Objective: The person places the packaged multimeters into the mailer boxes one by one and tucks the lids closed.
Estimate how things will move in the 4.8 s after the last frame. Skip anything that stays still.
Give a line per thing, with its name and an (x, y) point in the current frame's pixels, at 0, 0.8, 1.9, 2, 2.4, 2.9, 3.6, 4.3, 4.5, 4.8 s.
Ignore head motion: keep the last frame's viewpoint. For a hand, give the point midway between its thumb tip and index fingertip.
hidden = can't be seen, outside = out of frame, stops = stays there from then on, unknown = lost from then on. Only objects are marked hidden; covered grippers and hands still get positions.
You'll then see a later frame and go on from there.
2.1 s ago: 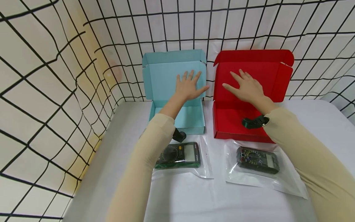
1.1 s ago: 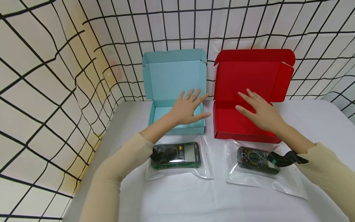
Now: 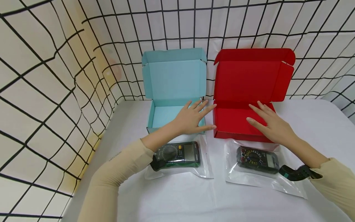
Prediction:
left hand: (217, 116) (232, 134) (252, 152) (252, 154) (253, 156) (252, 163) (253, 162) (250, 161) (248, 160) (248, 154)
right hand: (251, 114) (268, 110) (278, 116) (278, 117) (278, 117) (278, 117) stops

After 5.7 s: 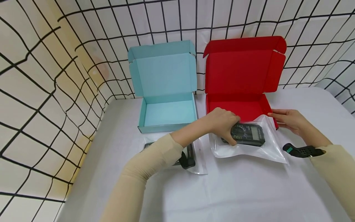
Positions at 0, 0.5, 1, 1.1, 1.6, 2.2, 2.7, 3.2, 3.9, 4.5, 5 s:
black multimeter in a clear plastic bag: (243, 134) (240, 119) (238, 112) (237, 110) (237, 107) (233, 108) (236, 111) stops
left hand: (238, 134) (235, 121) (235, 113) (235, 112) (236, 108) (233, 108) (234, 112) (233, 111) (219, 84) (211, 77) (215, 80)
right hand: (270, 111) (271, 112) (271, 111) (271, 111) (272, 111) (272, 111) (271, 111) (272, 110) (275, 105) (284, 79) (280, 77)

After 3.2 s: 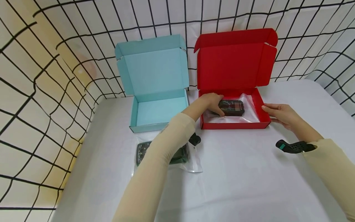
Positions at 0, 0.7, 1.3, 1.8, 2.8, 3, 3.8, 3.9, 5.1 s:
red mailer box: (232, 87) (232, 87) (232, 87) (233, 87) (235, 95) (235, 97) (235, 107) (235, 107) (235, 110)
left hand: (226, 107) (211, 80) (203, 73) (206, 75) (202, 81) (201, 82) (205, 87) (206, 88) (208, 111)
right hand: (264, 105) (268, 99) (276, 72) (271, 71) (278, 82) (278, 83) (273, 91) (272, 92) (274, 110)

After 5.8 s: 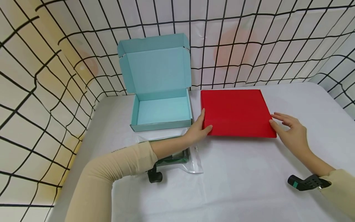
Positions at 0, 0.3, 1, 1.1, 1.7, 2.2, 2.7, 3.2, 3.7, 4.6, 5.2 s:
left hand: (211, 117) (211, 118) (208, 125) (208, 126) (209, 128) (208, 127) (208, 129) (208, 129) (206, 123) (209, 112) (208, 112)
right hand: (273, 118) (272, 119) (276, 126) (276, 126) (276, 127) (276, 128) (275, 128) (275, 128) (274, 128) (264, 126) (265, 125)

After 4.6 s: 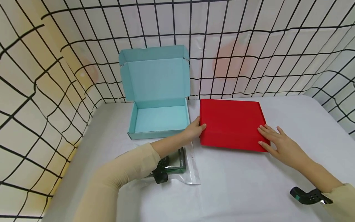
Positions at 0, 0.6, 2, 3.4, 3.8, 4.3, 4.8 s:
right hand: (261, 136) (262, 135) (262, 137) (263, 136) (262, 135) (264, 121) (263, 121)

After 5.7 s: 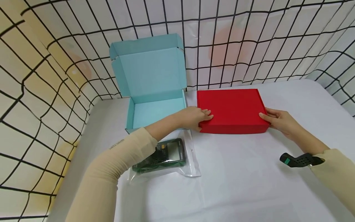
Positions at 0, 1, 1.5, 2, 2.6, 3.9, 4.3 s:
left hand: (210, 124) (210, 124) (208, 124) (207, 125) (188, 122) (161, 143) (163, 148)
right hand: (264, 110) (264, 110) (264, 110) (266, 109) (237, 102) (187, 112) (187, 109)

